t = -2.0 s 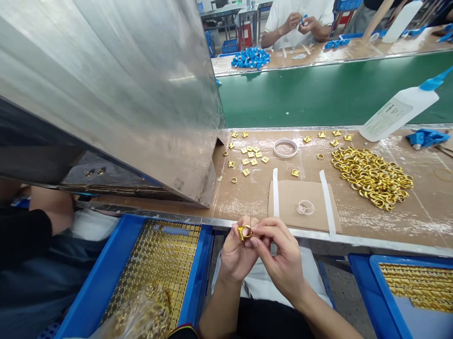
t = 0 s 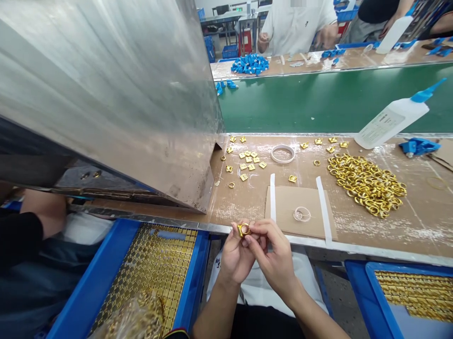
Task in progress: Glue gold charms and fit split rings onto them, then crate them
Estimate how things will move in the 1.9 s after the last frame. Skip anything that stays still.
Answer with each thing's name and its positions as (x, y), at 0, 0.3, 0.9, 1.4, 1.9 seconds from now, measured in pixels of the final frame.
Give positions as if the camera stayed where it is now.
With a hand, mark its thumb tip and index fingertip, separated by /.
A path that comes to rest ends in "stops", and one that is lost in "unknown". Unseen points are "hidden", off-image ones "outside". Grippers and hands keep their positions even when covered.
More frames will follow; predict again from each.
gold square charm with ring: (243, 230) (243, 230) (242, 231) (238, 241) (237, 257)
left hand: (237, 223)/(243, 232) (238, 220)/(244, 233) (237, 216)/(242, 233) (242, 246)/(239, 245) (242, 269)/(234, 260)
right hand: (249, 234)/(248, 233) (249, 234)/(248, 235) (249, 235)/(246, 238) (246, 252)/(244, 245) (246, 267)/(236, 256)

